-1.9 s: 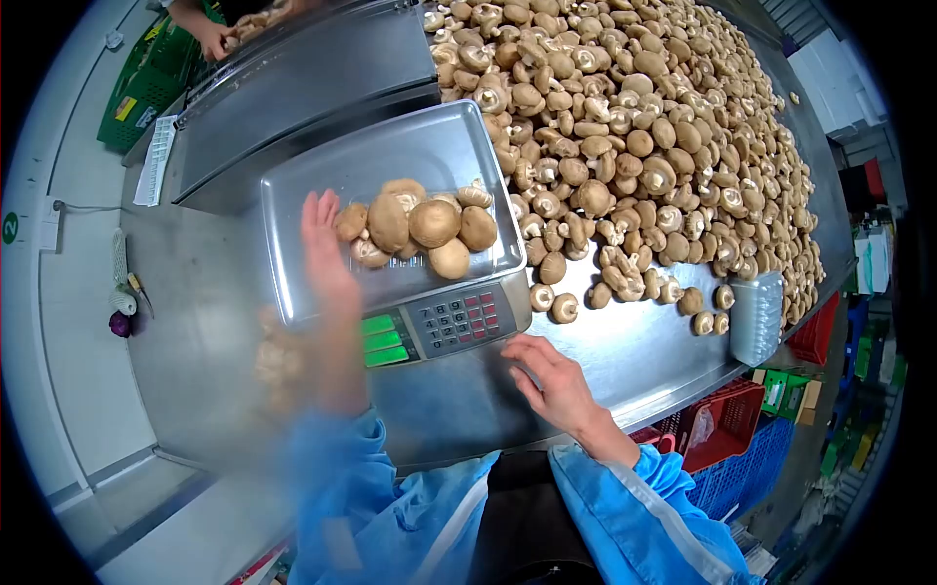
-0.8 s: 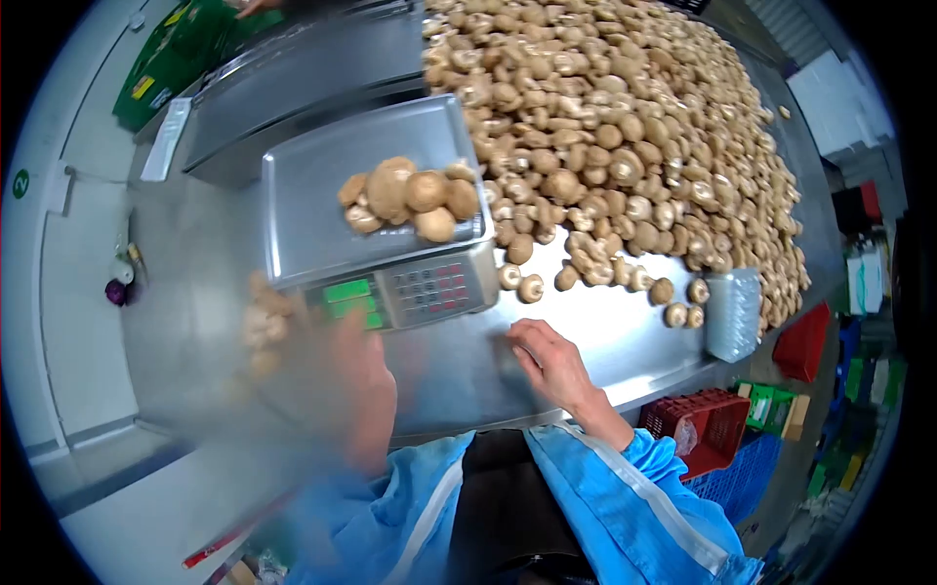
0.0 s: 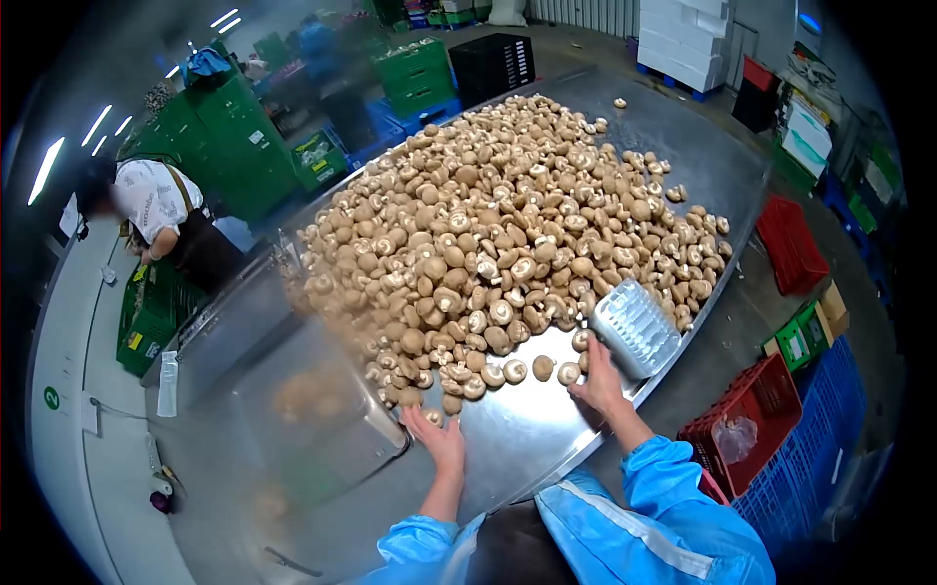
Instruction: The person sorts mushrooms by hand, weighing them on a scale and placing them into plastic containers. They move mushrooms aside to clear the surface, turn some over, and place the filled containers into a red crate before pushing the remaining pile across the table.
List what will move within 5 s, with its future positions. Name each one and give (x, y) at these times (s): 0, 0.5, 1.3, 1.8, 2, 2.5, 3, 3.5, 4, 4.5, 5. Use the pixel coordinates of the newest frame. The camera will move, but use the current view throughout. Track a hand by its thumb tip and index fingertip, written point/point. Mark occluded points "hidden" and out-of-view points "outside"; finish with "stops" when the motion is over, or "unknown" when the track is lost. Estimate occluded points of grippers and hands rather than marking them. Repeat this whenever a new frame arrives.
clear plastic tray: hidden hidden hidden hidden hidden (623, 320) (512, 457) (501, 413) (478, 375) (472, 383) (341, 399)
left hand: (455, 419)/(417, 405) (471, 459)/(438, 440) (476, 498)/(465, 482) (486, 504)/(474, 486) (488, 506)/(477, 486) (470, 479)/(456, 458) (465, 451)/(468, 451) (473, 419)/(467, 414) (445, 384)/(441, 377) (450, 412)/(438, 389) (321, 436)/(301, 407)
right hand: (570, 388)/(591, 337) (558, 359)/(564, 311) (636, 359)/(659, 309) (633, 360)/(650, 312) (630, 358)/(649, 311) (646, 338)/(651, 313) (541, 426)/(535, 415) (536, 390)/(528, 384) (511, 360)/(508, 351) (522, 360)/(515, 351) (381, 385)/(379, 368)

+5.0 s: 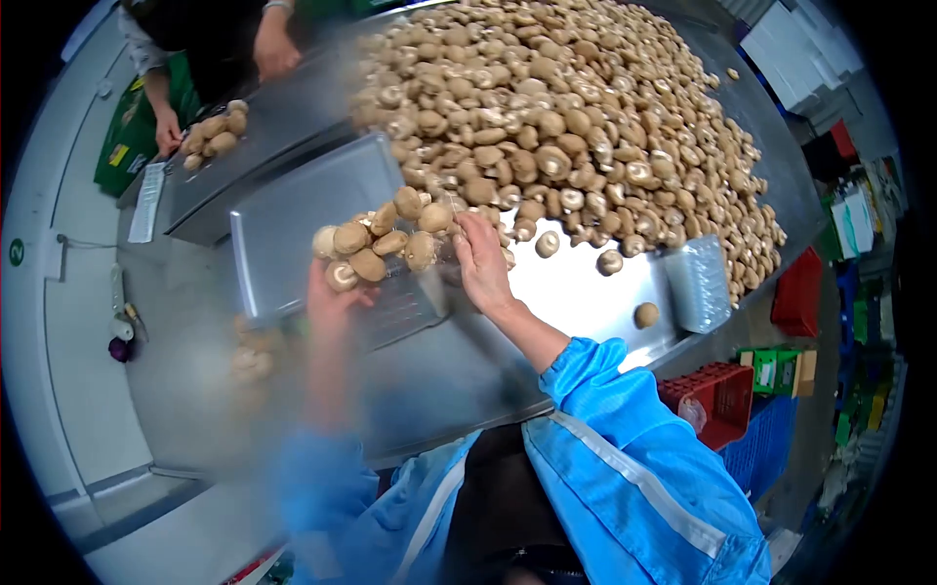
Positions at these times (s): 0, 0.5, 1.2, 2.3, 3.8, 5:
clear plastic tray: (388, 243) (335, 249) stops
left hand: (358, 290)/(336, 245) (289, 301)/(287, 278) (323, 244)/(307, 225) (282, 276)/(266, 249) (479, 348)/(478, 331) (404, 428)/(392, 413)
right hand: (460, 239)/(459, 217) (399, 242)/(406, 210) (332, 243)/(333, 215) (456, 294)/(459, 256) (636, 326)/(651, 306) (485, 235)/(485, 205)

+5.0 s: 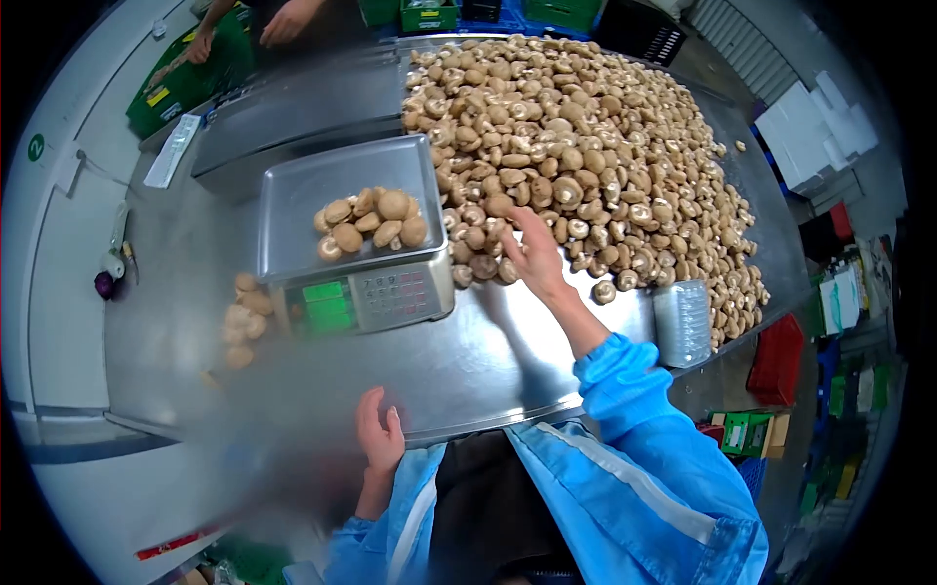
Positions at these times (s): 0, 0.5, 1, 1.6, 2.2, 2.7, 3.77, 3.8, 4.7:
clear plastic tray: hidden hidden (685, 309) (680, 317) (570, 351) (607, 334) (603, 286) (603, 285) (402, 220)
large brown mushroom: hidden hidden hidden hidden hidden hidden (596, 275) (595, 275) (391, 201)
left hand: (389, 411)/(381, 393) (490, 377)/(496, 359) (511, 366)/(515, 355) (534, 364)/(536, 351) (526, 316)/(525, 316) (585, 329)/(575, 324) (573, 294)/(568, 285) (573, 294)/(568, 285) (352, 254)/(346, 230)
right hand: (504, 236)/(510, 210) (685, 338)/(712, 321) (675, 341)/(710, 319) (670, 342)/(702, 318) (606, 365)/(587, 350) (637, 339)/(632, 328) (648, 295)/(637, 285) (648, 294)/(636, 285) (453, 218)/(455, 205)

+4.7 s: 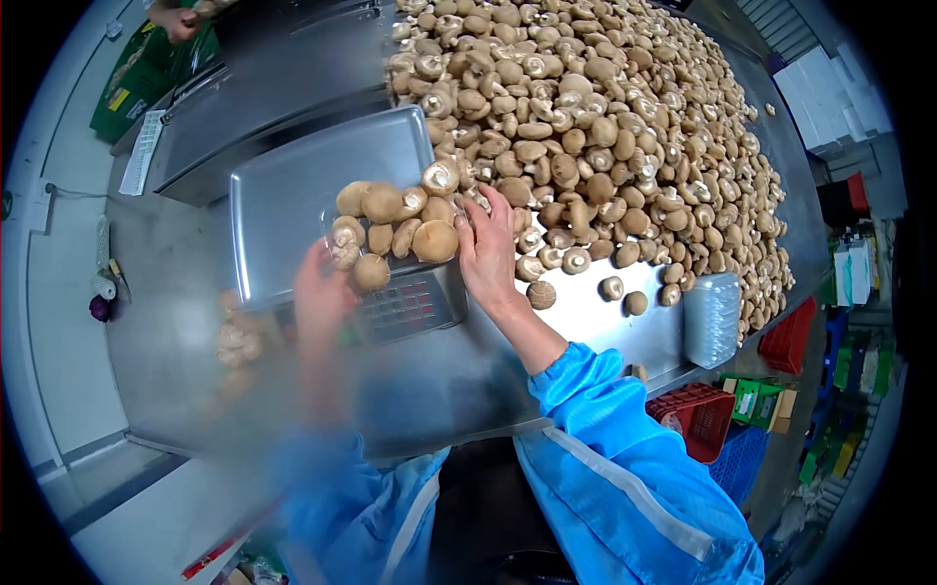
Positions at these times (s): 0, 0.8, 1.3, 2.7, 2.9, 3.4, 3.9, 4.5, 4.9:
clear plastic tray: (398, 227) (381, 233) (385, 227) (367, 227) (366, 224) (369, 226) (372, 229) (383, 235) (383, 235)
large brown mushroom: (382, 202) (367, 205) (362, 212) (345, 184) (348, 179) (300, 189) (341, 224) stops
left hand: (341, 274)/(331, 241) (379, 222)/(355, 179) (357, 210)/(349, 189) (320, 185)/(309, 172) (338, 174)/(329, 165) (284, 190)/(279, 180) (317, 222)/(317, 213) (218, 355)/(218, 345) (534, 352)/(543, 327)
right hand: (462, 221)/(463, 202) (395, 271)/(404, 180) (391, 268)/(403, 194) (376, 245)/(365, 200) (374, 252)/(362, 201) (379, 253)/(367, 201) (376, 265)/(372, 203) (707, 307)/(734, 292) (705, 333)/(739, 308)

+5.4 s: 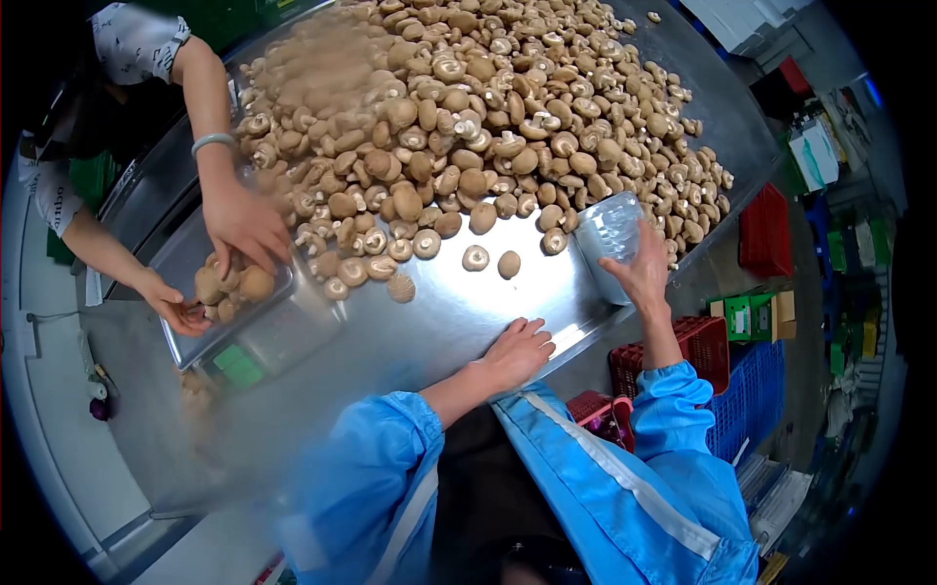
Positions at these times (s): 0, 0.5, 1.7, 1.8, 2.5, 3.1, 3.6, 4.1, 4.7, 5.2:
clear plastic tray: (612, 234) (611, 233) (485, 310) (471, 318) (425, 340) (418, 218) (418, 234) (402, 273) (233, 281) (223, 289)
brown mushroom with white stem: hidden hidden hidden hidden hidden hidden (466, 237) (460, 256) (281, 255) (273, 262)
left hand: (541, 362)/(552, 348) (481, 313)/(485, 304) (453, 332)/(456, 328) (421, 332)/(441, 330) (389, 369)/(396, 366) (376, 229)/(383, 230) (381, 271)/(376, 250) (371, 318)/(354, 288) (219, 326)/(211, 296) (211, 339)/(196, 313)
right hand: (607, 262)/(642, 221) (605, 261)/(634, 220) (507, 318)/(510, 286) (504, 336)/(496, 313) (475, 344)/(472, 316) (458, 212)/(460, 203) (469, 239)/(462, 220) (462, 260)/(449, 249) (289, 263)/(281, 240) (271, 296)/(282, 240)

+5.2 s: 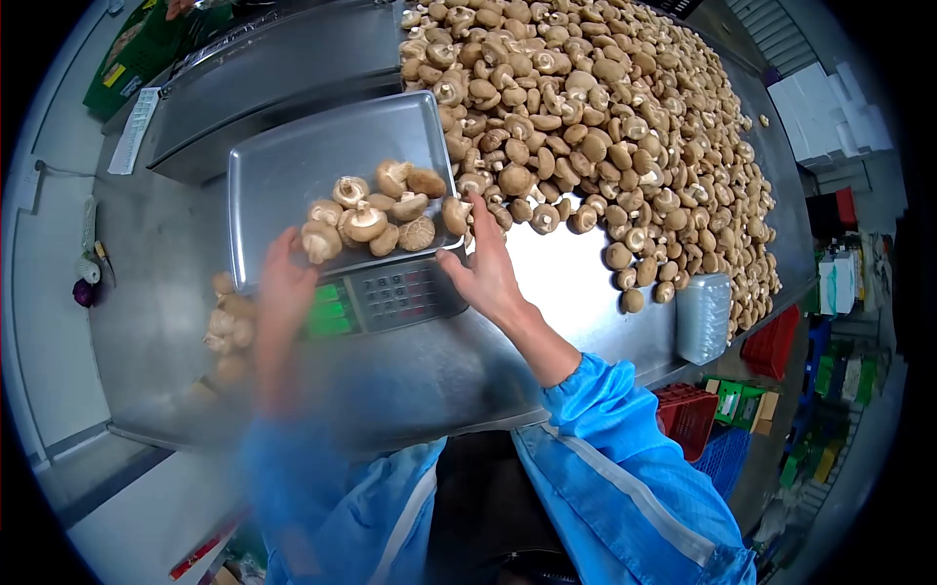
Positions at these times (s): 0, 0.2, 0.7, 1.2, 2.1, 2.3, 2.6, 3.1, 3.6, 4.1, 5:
brown mushroom with white stem: (455, 215) (452, 229) (443, 229) (436, 257) (425, 302) (343, 248) (326, 189) (325, 189) (458, 347) (535, 255) (571, 280)
left hand: (300, 269)/(291, 230) (287, 265)/(276, 233) (272, 206)/(277, 176) (348, 209)/(343, 174) (403, 274)/(426, 257) (319, 241)/(350, 214) (339, 189)/(330, 162) (324, 182)/(323, 165) (443, 308)/(470, 323) (546, 260)/(532, 231) (519, 226)/(496, 193)
right hand: (442, 253)/(475, 196) (450, 255)/(489, 200) (440, 208)/(469, 154) (384, 213)/(394, 172) (423, 319)/(417, 265) (435, 313)/(448, 254) (454, 314)/(458, 276) (460, 310)/(459, 278) (483, 318)/(480, 308) (689, 307)/(716, 290) (693, 294)/(728, 275)

